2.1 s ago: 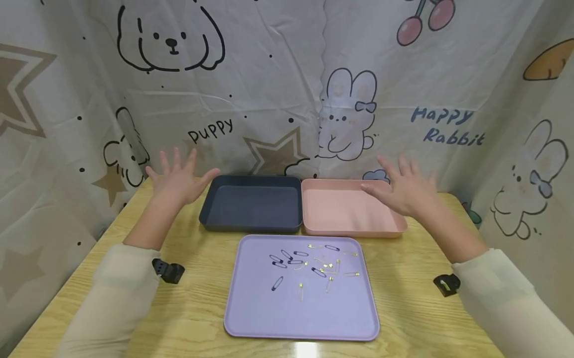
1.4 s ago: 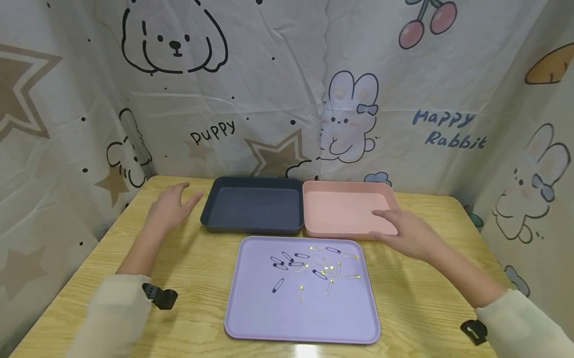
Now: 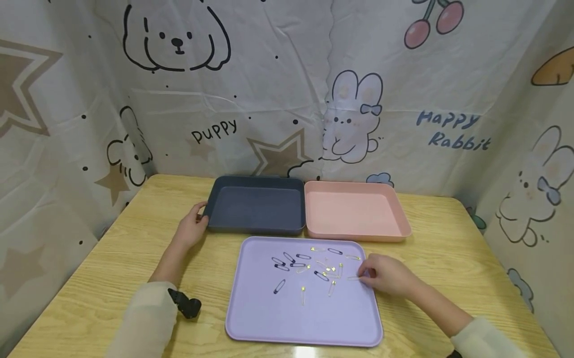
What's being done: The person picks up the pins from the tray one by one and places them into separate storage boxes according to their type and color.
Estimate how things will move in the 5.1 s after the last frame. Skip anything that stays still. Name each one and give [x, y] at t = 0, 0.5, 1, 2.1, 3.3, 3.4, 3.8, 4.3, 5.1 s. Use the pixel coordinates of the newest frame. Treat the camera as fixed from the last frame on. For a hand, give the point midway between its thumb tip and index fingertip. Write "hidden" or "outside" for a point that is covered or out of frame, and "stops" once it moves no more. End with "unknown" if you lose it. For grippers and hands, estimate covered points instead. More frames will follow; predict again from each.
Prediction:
gold safety pin: [353, 277] [352, 276] [343, 257] [297, 212] [267, 208] [266, 209] [265, 211] [266, 213] [270, 220]
right hand: [357, 276] [357, 272] [349, 256] [303, 214] [275, 209] [274, 210] [273, 214] [273, 214] [275, 207]

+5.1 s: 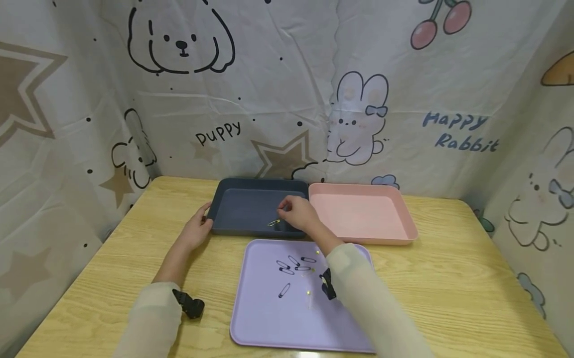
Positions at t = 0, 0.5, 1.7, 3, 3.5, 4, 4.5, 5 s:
gold safety pin: [358, 260] [358, 260] [358, 260] [358, 260] [358, 260] [358, 260] [352, 254] [340, 239]
right hand: [279, 210] [288, 212] [320, 230] [361, 256] [360, 259] [361, 260] [356, 252] [346, 240]

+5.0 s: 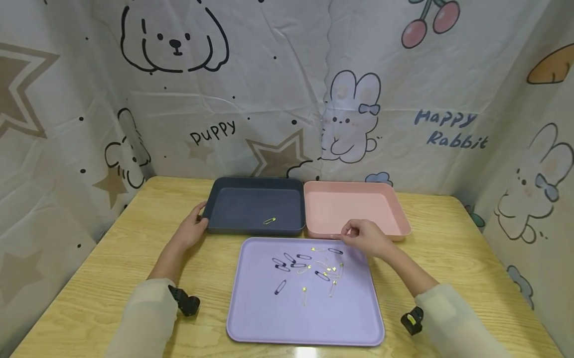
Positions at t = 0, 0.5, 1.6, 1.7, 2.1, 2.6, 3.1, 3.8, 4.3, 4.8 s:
gold safety pin: [335, 236] [316, 224] [279, 208] [275, 208] [263, 210] [251, 212] [252, 216] [254, 218] stops
right hand: [341, 236] [323, 223] [285, 208] [281, 208] [269, 209] [258, 211] [257, 215] [258, 212] [267, 211] [275, 211]

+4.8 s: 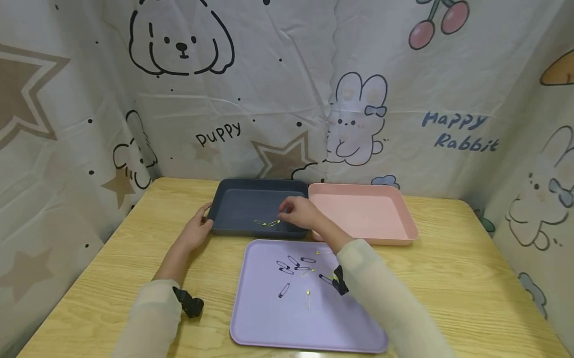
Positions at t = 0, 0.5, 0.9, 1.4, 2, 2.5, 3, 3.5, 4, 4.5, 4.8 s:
gold safety pin: [337, 293] [337, 293] [337, 293] [337, 293] [337, 293] [337, 293] [334, 290] [335, 272] [332, 250] [320, 231] [312, 218]
right hand: [279, 213] [290, 217] [304, 226] [325, 256] [334, 282] [338, 286] [340, 284] [340, 267] [336, 245] [326, 228] [318, 219]

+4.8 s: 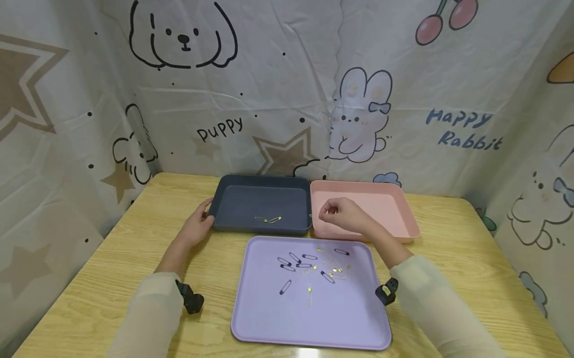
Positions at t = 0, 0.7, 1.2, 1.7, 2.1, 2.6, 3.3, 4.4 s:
gold safety pin: [314, 216] [300, 207] [292, 203] [283, 201] [285, 198] [289, 193] [297, 206] [297, 206]
right hand: [320, 217] [306, 208] [298, 203] [290, 201] [290, 198] [293, 194] [299, 191] [316, 198]

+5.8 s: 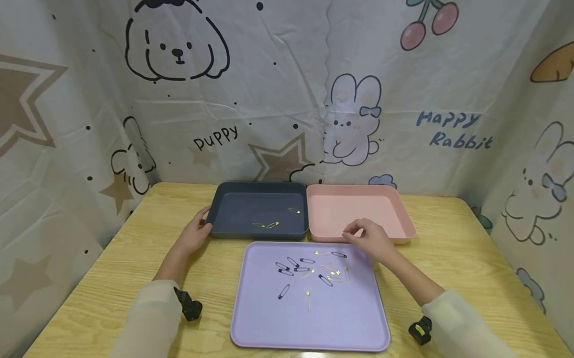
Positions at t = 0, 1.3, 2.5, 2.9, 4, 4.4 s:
gold safety pin: [346, 274] [347, 275] [304, 215] [286, 206] [271, 203] [270, 206]
right hand: [343, 234] [349, 272] [308, 217] [291, 209] [275, 205] [274, 209]

